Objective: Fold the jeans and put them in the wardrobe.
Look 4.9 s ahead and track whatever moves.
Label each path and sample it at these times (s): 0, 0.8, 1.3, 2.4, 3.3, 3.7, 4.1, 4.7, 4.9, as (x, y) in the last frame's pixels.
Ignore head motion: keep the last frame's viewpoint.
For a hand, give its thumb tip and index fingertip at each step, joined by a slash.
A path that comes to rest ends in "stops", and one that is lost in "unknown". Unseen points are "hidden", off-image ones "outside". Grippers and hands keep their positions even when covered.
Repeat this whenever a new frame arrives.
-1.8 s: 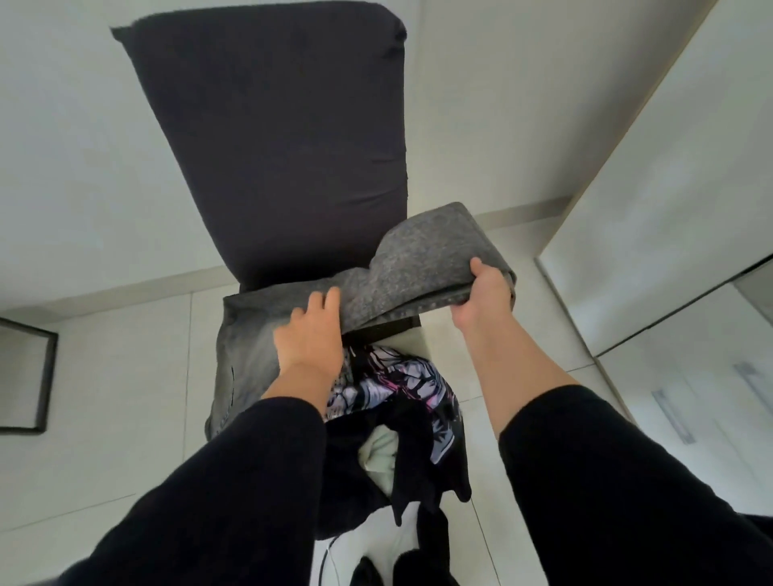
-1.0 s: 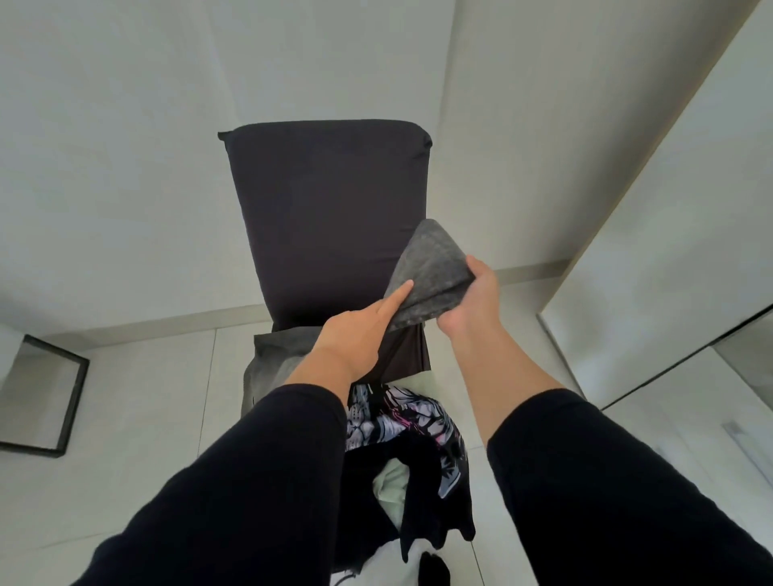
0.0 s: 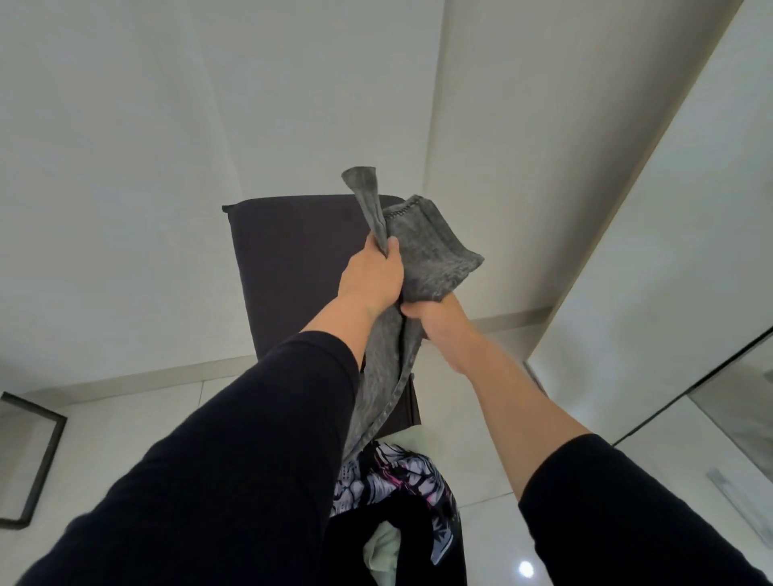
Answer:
grey jeans: (389, 344) (398, 382) (400, 393) (274, 408) (26, 487) outside outside (98, 467) (146, 440)
left hand: (396, 236)/(380, 230) (428, 295)/(425, 275) (434, 332)/(414, 263) (245, 402)/(260, 402) outside outside outside outside (12, 358)/outside
right hand: (400, 304)/(396, 280) (395, 243)/(401, 257) (422, 233)/(435, 228) (313, 357)/(311, 350) outside/(33, 342) (62, 385)/(57, 372) (3, 382)/outside (137, 339)/(134, 296) (176, 288)/(188, 261)

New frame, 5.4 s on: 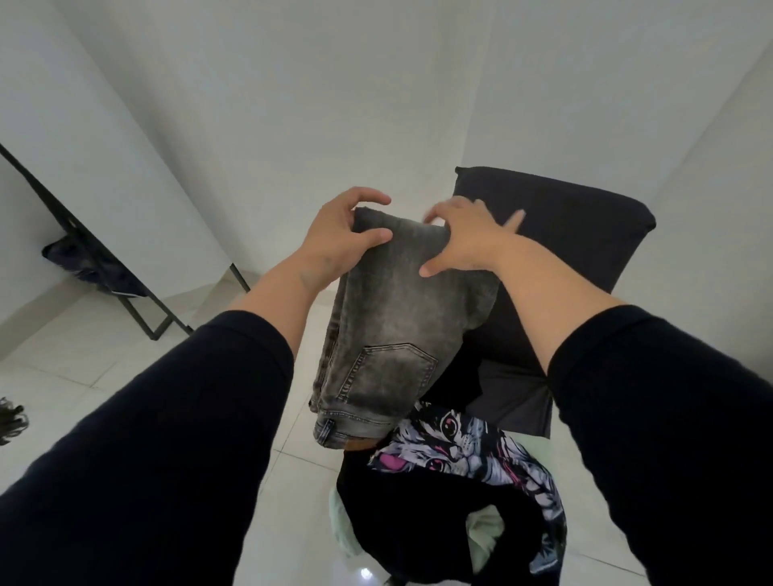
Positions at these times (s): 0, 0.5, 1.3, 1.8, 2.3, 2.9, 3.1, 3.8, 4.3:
grey jeans: (396, 320) (395, 292) (498, 479) (477, 476) (450, 456) (431, 448) (432, 451) (426, 448) (439, 448)
left hand: (389, 234)/(391, 203) (383, 318)/(339, 246) (526, 561)/(527, 538) (494, 541)/(496, 502) (444, 479)/(456, 481) (362, 447)/(392, 465) (389, 450)/(384, 459) (362, 464)/(350, 467) (426, 415)/(424, 387)
right hand: (422, 269)/(423, 223) (419, 239)/(417, 236) (639, 551)/(620, 546) (608, 540)/(579, 526) (467, 442)/(453, 438) (385, 440)/(383, 400) (396, 430)/(387, 404) (486, 387)/(490, 390) (475, 423)/(497, 410)

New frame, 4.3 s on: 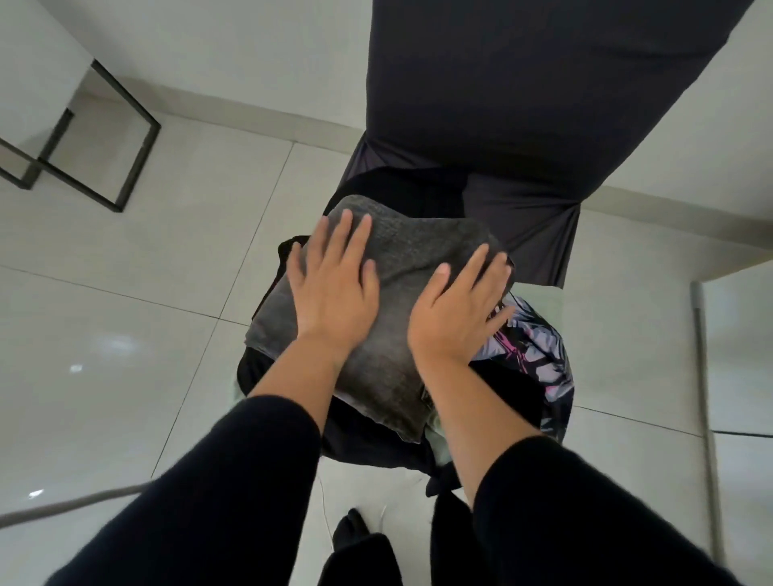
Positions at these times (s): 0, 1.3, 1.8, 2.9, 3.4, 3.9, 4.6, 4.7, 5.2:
grey jeans: (386, 308) (387, 316) outside hidden hidden hidden hidden hidden hidden
left hand: (364, 258)/(360, 210) (345, 250)/(294, 261) (637, 308)/(543, 349) unknown
right hand: (449, 267)/(489, 246) (438, 335)/(461, 355) outside unknown

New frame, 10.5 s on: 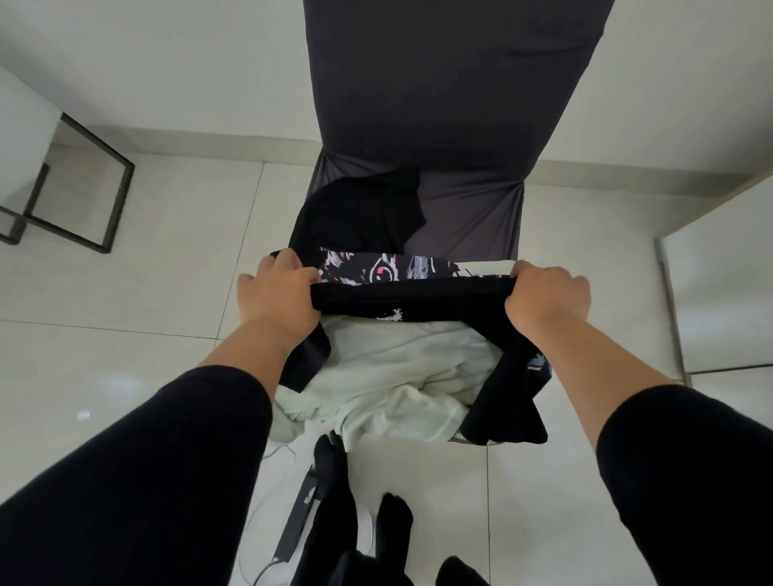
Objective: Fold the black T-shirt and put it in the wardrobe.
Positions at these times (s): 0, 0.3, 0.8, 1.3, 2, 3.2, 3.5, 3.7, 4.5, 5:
black T-shirt with cat print: (399, 284) (398, 279) (417, 133) (411, 221) (396, 256) (395, 264) (397, 268) stops
left hand: (309, 302)/(317, 281) (293, 272)/(294, 268) (265, 39)/outside (302, 242)/(321, 204) (259, 338)/(264, 311) (256, 288)/(260, 296) (260, 308)/(258, 318) (263, 290)/(260, 304) (257, 249)/(263, 243) (254, 319)/(270, 318)
right hand: (526, 289)/(519, 275) (499, 272)/(495, 274) (615, 90)/(600, 44) (521, 240)/(515, 209) (336, 321)/(330, 304) (384, 268)/(396, 275) (390, 278)/(406, 287) (383, 281)/(397, 264) (377, 242)/(371, 236) (388, 292)/(365, 286)

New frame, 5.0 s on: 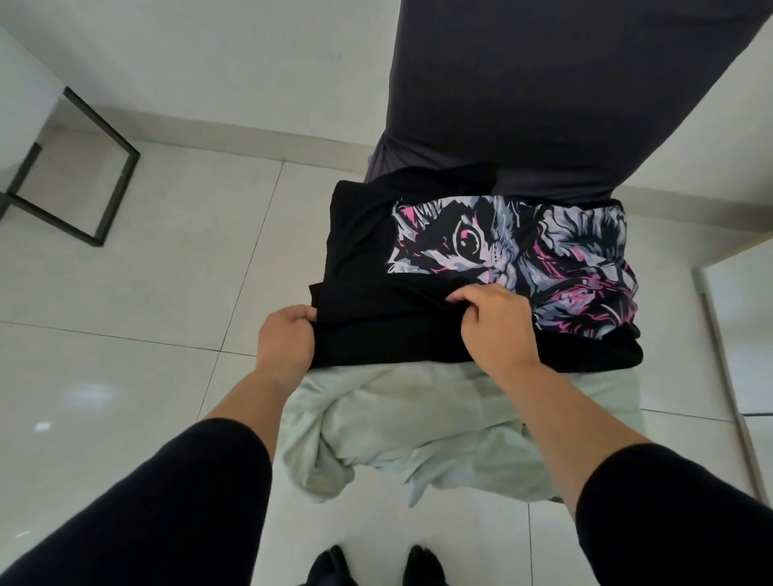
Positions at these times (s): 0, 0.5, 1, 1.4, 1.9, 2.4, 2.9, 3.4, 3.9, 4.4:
black T-shirt with cat print: (477, 275) (476, 277) (472, 273) (474, 271) (481, 275) (485, 276) (487, 274) (474, 280) (459, 320) (473, 315)
left hand: (301, 331)/(321, 331) (303, 324)/(330, 321) (314, 266)/(318, 280) (333, 278)/(318, 299) (346, 302)/(344, 291) (408, 346)/(418, 325) (392, 344)/(416, 308) (298, 364)/(344, 307) (342, 464)/(364, 412) (506, 420)/(539, 380)
right hand: (476, 307)/(445, 298) (456, 304)/(439, 293) (455, 300)/(433, 264) (442, 283)/(444, 257) (442, 298)/(446, 265) (487, 358)/(478, 332) (511, 369)/(509, 320) (439, 359)/(411, 310) (459, 449)/(419, 398) (613, 405)/(606, 379)

